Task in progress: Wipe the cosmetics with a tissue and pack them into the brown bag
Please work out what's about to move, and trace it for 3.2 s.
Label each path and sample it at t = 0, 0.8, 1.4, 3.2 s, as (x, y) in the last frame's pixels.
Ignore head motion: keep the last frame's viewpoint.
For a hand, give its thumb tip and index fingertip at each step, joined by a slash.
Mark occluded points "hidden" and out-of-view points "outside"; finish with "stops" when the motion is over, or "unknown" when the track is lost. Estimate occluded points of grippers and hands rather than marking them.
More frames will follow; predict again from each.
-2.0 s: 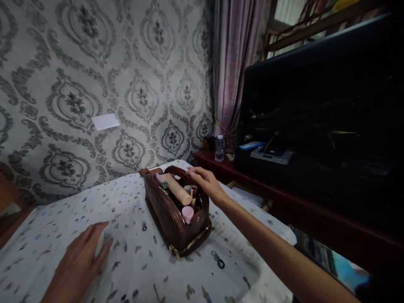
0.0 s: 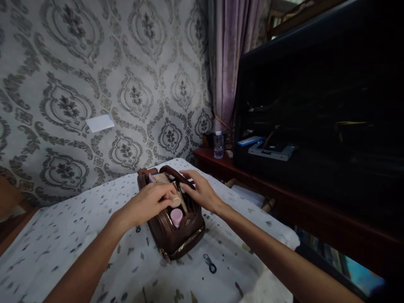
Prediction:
left hand: (170, 197)/(174, 202) (145, 180)/(149, 174) (148, 175)/(151, 170) unknown
right hand: (181, 184)/(177, 173) (176, 170)/(167, 178) (166, 183)/(164, 169) (170, 179)/(166, 169)

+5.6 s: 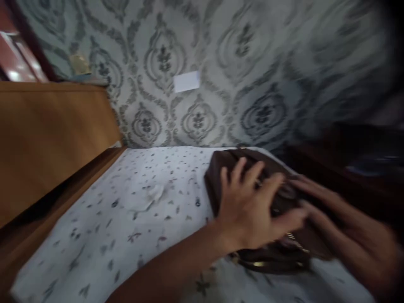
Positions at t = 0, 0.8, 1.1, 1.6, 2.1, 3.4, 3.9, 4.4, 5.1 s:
brown leather cosmetics bag: (262, 206) (258, 212) (257, 213) (258, 214) (257, 214) (263, 211) (253, 208) (250, 207) (287, 218)
left hand: (308, 218)/(287, 177) (280, 195)/(283, 181) (279, 194)/(283, 182) (280, 229)/(290, 188) (273, 219)/(288, 191) (246, 144)/(249, 143) (224, 144)/(219, 156) (221, 150)/(217, 150) unknown

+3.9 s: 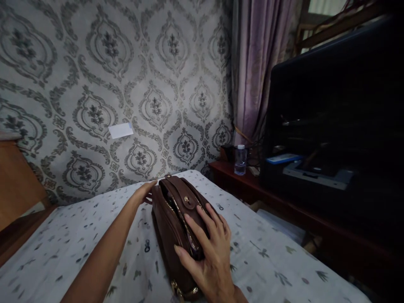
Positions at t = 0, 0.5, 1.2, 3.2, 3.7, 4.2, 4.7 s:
right hand: (182, 239)/(185, 217) (182, 239)/(186, 216) (182, 239)/(186, 217) (182, 242)/(196, 217) (183, 244)/(195, 219) (193, 241)/(196, 228) (196, 246)/(195, 230)

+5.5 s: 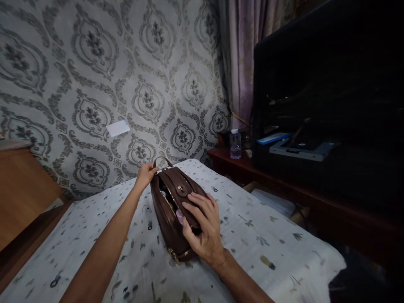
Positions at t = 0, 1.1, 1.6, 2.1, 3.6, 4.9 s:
left hand: (158, 164)/(156, 165) (174, 159)/(170, 163) (176, 162)/(174, 167) (157, 165)/(159, 171) (163, 169)/(163, 172) (165, 172)/(165, 176)
right hand: (186, 214)/(181, 206) (186, 214)/(180, 206) (185, 214)/(180, 206) (183, 217)/(180, 204) (179, 219)/(179, 200) (184, 213)/(179, 197)

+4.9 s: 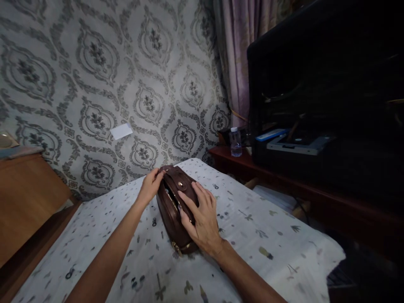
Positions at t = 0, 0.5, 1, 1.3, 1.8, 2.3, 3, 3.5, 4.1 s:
left hand: (165, 171)/(166, 175) (160, 171)/(164, 175) (160, 171)/(162, 177) (165, 172)/(167, 176) (180, 168)/(178, 175) (176, 173)/(178, 177) (168, 182)/(164, 190) (183, 176)/(180, 182) (190, 206)/(194, 211)
right hand: (184, 208)/(178, 193) (170, 209)/(172, 191) (171, 209)/(172, 196) (170, 210)/(172, 195) (182, 211)/(182, 198) (181, 211)/(182, 196) (173, 217)/(182, 195) (180, 211)/(199, 187) (183, 211)/(200, 186)

